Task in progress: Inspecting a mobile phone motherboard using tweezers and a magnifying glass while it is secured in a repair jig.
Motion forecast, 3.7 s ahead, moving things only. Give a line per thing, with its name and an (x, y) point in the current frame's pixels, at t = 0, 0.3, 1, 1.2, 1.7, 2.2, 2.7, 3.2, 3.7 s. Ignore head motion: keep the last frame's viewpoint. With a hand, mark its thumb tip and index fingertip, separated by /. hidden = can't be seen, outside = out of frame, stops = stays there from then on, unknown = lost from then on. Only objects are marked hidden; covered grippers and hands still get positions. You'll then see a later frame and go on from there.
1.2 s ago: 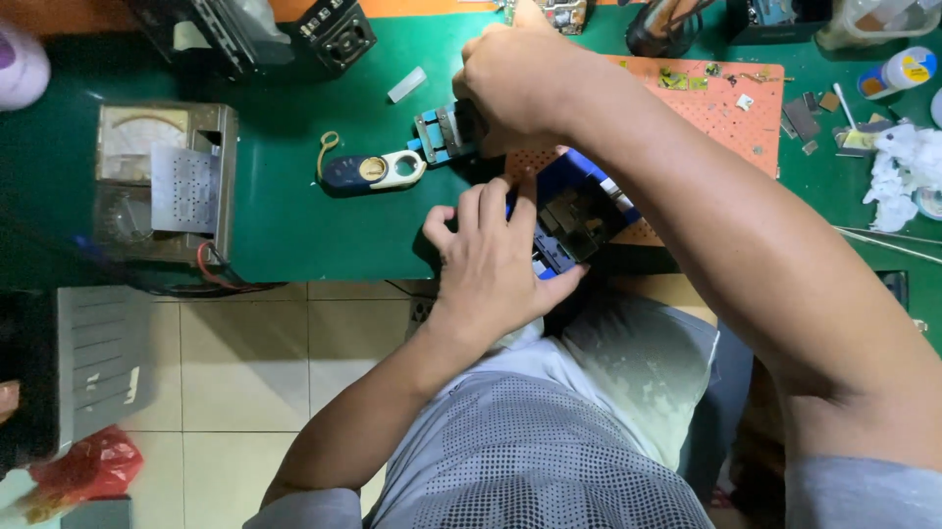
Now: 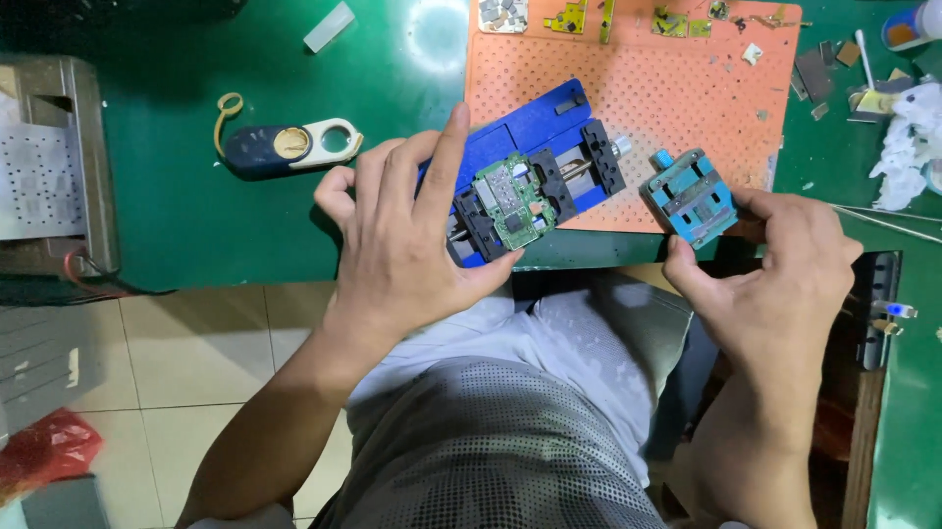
large blue repair jig with motherboard: (525, 179) (522, 177) (389, 133) (341, 127) (322, 144) stops
small teal repair jig: (690, 198) (686, 198) (662, 183) (661, 176) (642, 186) (755, 209) (761, 224) (637, 184) (641, 175)
stained square cloth: hidden hidden (495, 174) (495, 174) (495, 174) (501, 169) (544, 184) (616, 216) (616, 216)
navy and white magnifying glass: (291, 145) (291, 145) (213, 159) (161, 151) (159, 141) (179, 138) (179, 138) (179, 138) hidden
left hand: (519, 246)/(459, 118) (515, 244)/(462, 115) (410, 204)/(273, 77) (359, 194)/(208, 74) (342, 215)/(201, 82) (612, 308)/(589, 169) (559, 147)/(544, 139) (699, 106)/(682, 76) (627, 231)/(649, 138)
right hand: (684, 245)/(734, 198) (677, 245)/(727, 198) (659, 221)/(709, 170) (660, 220)/(704, 163) (651, 220)/(689, 159) (746, 243)/(813, 195) (755, 259)/(821, 212) (652, 227)/(681, 150) outside

